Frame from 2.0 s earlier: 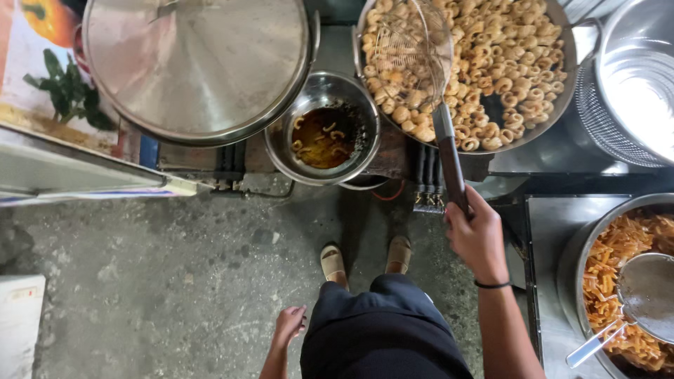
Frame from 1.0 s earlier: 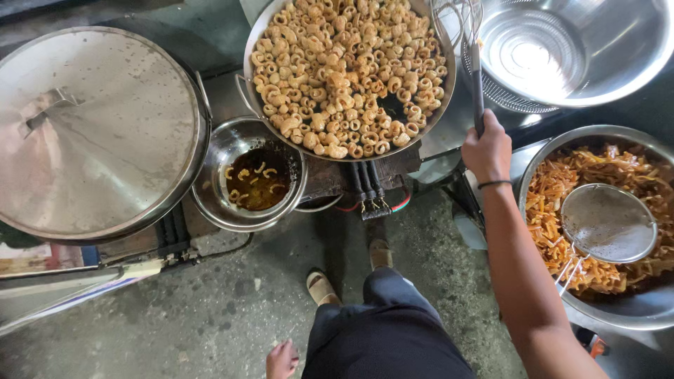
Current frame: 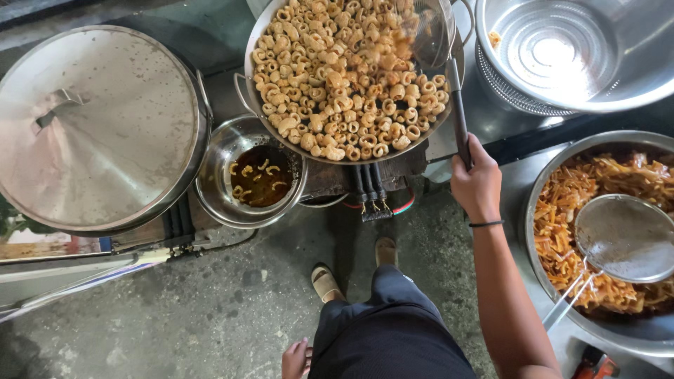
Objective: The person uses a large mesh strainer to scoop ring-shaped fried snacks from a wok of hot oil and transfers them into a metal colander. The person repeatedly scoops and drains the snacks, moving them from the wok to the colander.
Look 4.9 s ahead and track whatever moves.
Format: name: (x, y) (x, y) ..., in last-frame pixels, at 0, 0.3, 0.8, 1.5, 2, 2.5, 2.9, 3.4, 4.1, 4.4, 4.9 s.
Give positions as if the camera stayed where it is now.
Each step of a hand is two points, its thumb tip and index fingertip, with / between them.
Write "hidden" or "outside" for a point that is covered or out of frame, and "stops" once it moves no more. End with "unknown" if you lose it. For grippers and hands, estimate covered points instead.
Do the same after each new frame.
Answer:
wire skimmer with wooden handle: (440, 44) (445, 48) (451, 55) (435, 64) (434, 68) (361, 76) (288, 104) (388, 49) (496, 87) (503, 86) (538, 73)
fine mesh strainer with wire handle: (625, 239) (625, 239) (625, 239) (625, 239) (625, 239) (625, 239) (625, 239) (625, 239) (625, 239) (622, 236) outside
left hand: (309, 326)/(315, 332) (303, 328)/(309, 334) (303, 328)/(307, 334) (309, 330)/(313, 334) (314, 329)/(320, 336) (303, 345)/(305, 351) (296, 345)/(298, 336) (293, 328)/(292, 331) (481, 271)/(476, 261) (498, 274)/(493, 266) (501, 270)/(497, 265)
right hand: (458, 155)/(466, 132) (465, 166)/(476, 143) (468, 163)/(472, 141) (457, 170)/(458, 149) (459, 174)/(458, 155) (402, 187)/(400, 166) (344, 203)/(342, 183) (394, 166)/(394, 150) (475, 217)/(468, 210) (497, 229)/(489, 221) (529, 234)/(520, 219)

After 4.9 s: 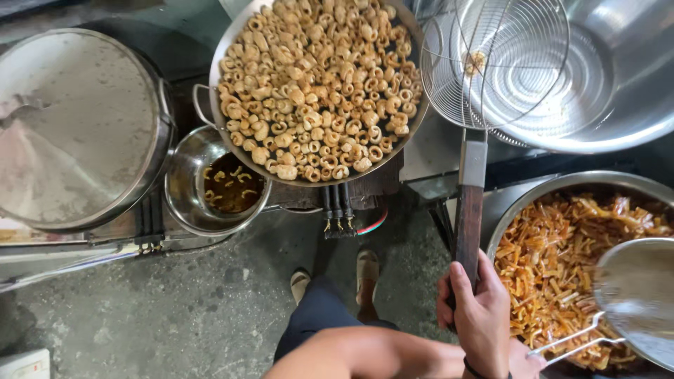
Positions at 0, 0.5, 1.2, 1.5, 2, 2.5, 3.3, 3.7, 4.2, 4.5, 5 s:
wire skimmer with wooden handle: (484, 95) outside (399, 60) (405, 68) (351, 61) (287, 122) (318, 87) (317, 99) (371, 21) (361, 53) (306, 85)
fine mesh strainer with wire handle: (640, 303) (473, 128) (131, 53) (111, 45) (107, 47) (30, 60) (117, 52) (131, 56) (159, 45) (195, 52) (221, 48)
left hand: (464, 290)/(462, 285) (403, 258)/(407, 250) (205, 175)/(220, 176) (203, 175)/(214, 176) (204, 178)/(213, 180) (185, 217)/(196, 213) (204, 198)/(216, 197) (208, 200)/(219, 199) (220, 159)/(229, 165) (247, 160)/(255, 170) (262, 151)/(267, 162)
right hand: (456, 266)/(455, 248) (489, 230)/(482, 226) (401, 190)/(408, 173) (404, 206)/(416, 183) (375, 190)/(383, 164) (350, 230)/(354, 202) (370, 209)/(376, 179) (375, 207)/(381, 182) (401, 127)/(406, 103) (379, 147)/(382, 132) (348, 141)/(348, 143)

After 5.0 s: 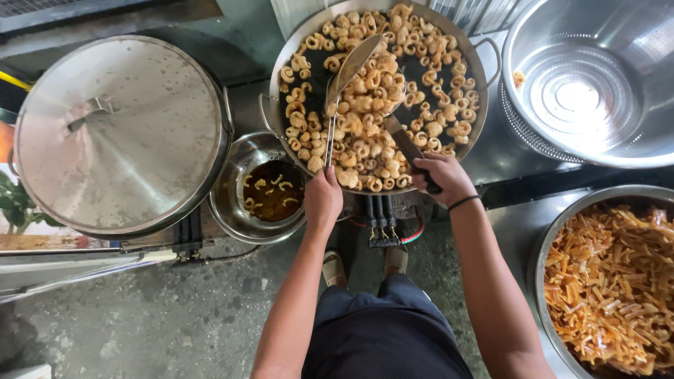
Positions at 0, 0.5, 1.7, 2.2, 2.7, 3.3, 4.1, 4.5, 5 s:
wire skimmer with wooden handle: (377, 103) (390, 81) (400, 82) (401, 100) (407, 110) (410, 86) (417, 82) (401, 103) (431, 89)
fine mesh strainer with wire handle: (353, 68) (368, 27) (385, 45) (387, 62) (393, 81) (391, 43) (398, 40) (388, 68) (382, 37)
scoop of fried ring snacks: (371, 89) (381, 70) (389, 72) (389, 86) (392, 98) (395, 68) (400, 63) (389, 92) (419, 72)
left hand: (332, 166)/(331, 176) (323, 148)/(313, 154) (350, 171)/(339, 171) (355, 177)/(342, 173) (360, 176)/(345, 170) (354, 174)/(340, 167) (357, 169)/(342, 162) (355, 173)/(342, 173) (339, 182)/(333, 177)
right hand: (416, 159)/(415, 160) (438, 164)/(430, 160) (432, 177)/(427, 168) (430, 187)/(427, 181) (434, 186)/(430, 183) (444, 188)/(439, 174) (450, 190)/(443, 168) (434, 190)/(429, 178) (469, 192)/(460, 175)

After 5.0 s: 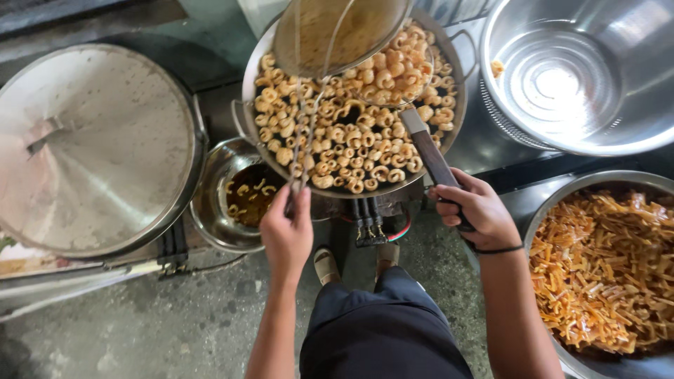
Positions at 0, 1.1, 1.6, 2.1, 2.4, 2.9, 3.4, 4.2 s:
wire skimmer with wooden handle: (398, 84) (653, 53) (368, 108) (344, 97) (332, 120) (373, 110) (381, 110) (349, 127)
fine mesh strainer with wire handle: (337, 34) (335, 59) (281, 69) (270, 77) (268, 77) (295, 76) (297, 81) (282, 113)
scoop of fried ring snacks: (388, 65) (518, 88) stops
left hand: (305, 189)/(301, 183) (299, 223)/(293, 210) (280, 221)/(280, 212) (267, 233)/(266, 222) (269, 230)/(265, 218) (280, 230)/(278, 220) (284, 230)/(284, 222) (281, 254)/(281, 249)
right hand: (442, 189)/(433, 170) (609, 173)/(619, 147) (431, 225)/(431, 191) (409, 211)/(411, 179) (405, 229)/(404, 198) (424, 226)/(431, 194) (426, 226)/(431, 195) (408, 247)/(409, 212)

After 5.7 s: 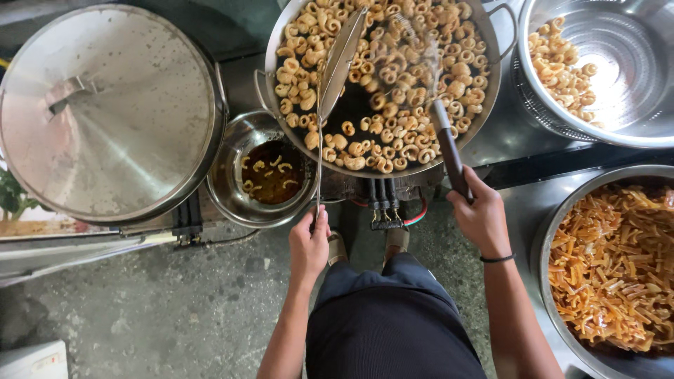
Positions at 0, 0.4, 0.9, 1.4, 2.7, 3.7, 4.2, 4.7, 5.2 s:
wire skimmer with wooden handle: (419, 76) (499, 19) (473, 32) (401, 64) (411, 87) (406, 85) (409, 82) (413, 77) (416, 101)
fine mesh strainer with wire handle: (340, 65) (292, 27) (304, 33) (344, 35) (384, 57) (376, 50) (380, 44) (382, 36) (393, 70)
scoop of fried ring snacks: hidden hidden hidden (378, 48) (390, 72) (378, 62) (381, 54) (383, 46) (394, 78)
left hand: (324, 211)/(327, 208) (290, 166)/(295, 176) (305, 151)/(307, 161) (342, 143)/(344, 158) (347, 170)/(332, 166) (343, 180)/(328, 174) (345, 178)/(329, 168) (347, 180)/(332, 168) (351, 184)/(336, 173)
right hand: (452, 196)/(463, 165) (520, 124)/(532, 90) (492, 110)/(491, 98) (421, 129)/(420, 127) (427, 168)/(425, 165) (444, 182)/(434, 168) (448, 183)/(436, 165) (455, 189)/(444, 164) (452, 193)/(444, 178)

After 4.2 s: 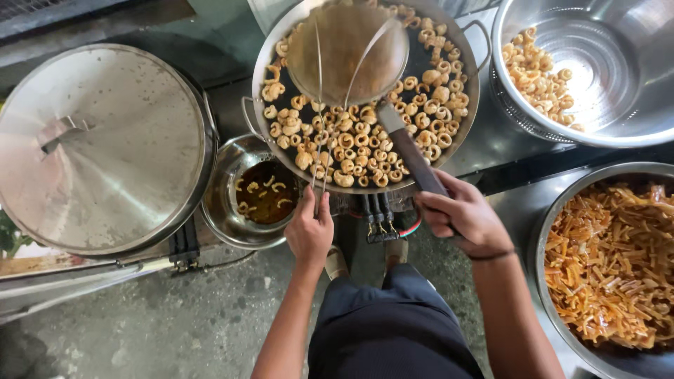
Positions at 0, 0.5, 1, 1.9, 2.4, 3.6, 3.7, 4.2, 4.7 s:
wire skimmer with wooden handle: (375, 93) (379, 88) (385, 110) (631, 60) outside (351, 24) (361, 33) (444, 30) (464, 54)
fine mesh strainer with wire handle: (347, 57) (348, 50) (362, 81) (337, 52) (332, 66) (263, 89) (261, 90) (260, 90) (273, 91)
scoop of fried ring snacks: (353, 65) (354, 58) (368, 87) (619, 44) (541, 78) stops
left hand: (324, 189)/(308, 180) (327, 190)/(311, 180) (331, 194)/(316, 185) (327, 213)/(312, 197) (320, 218)/(310, 204) (290, 232)/(286, 222) (288, 231)/(284, 220) (279, 223)/(276, 214) (285, 225)/(284, 216)
right hand: (422, 187)/(410, 170) (429, 193)/(418, 169) (428, 197)/(420, 183) (608, 159)/(607, 152) (642, 163)/(649, 142) (446, 68)/(423, 48) (461, 76)/(439, 59) (515, 138)/(514, 110) (499, 182)/(514, 153)

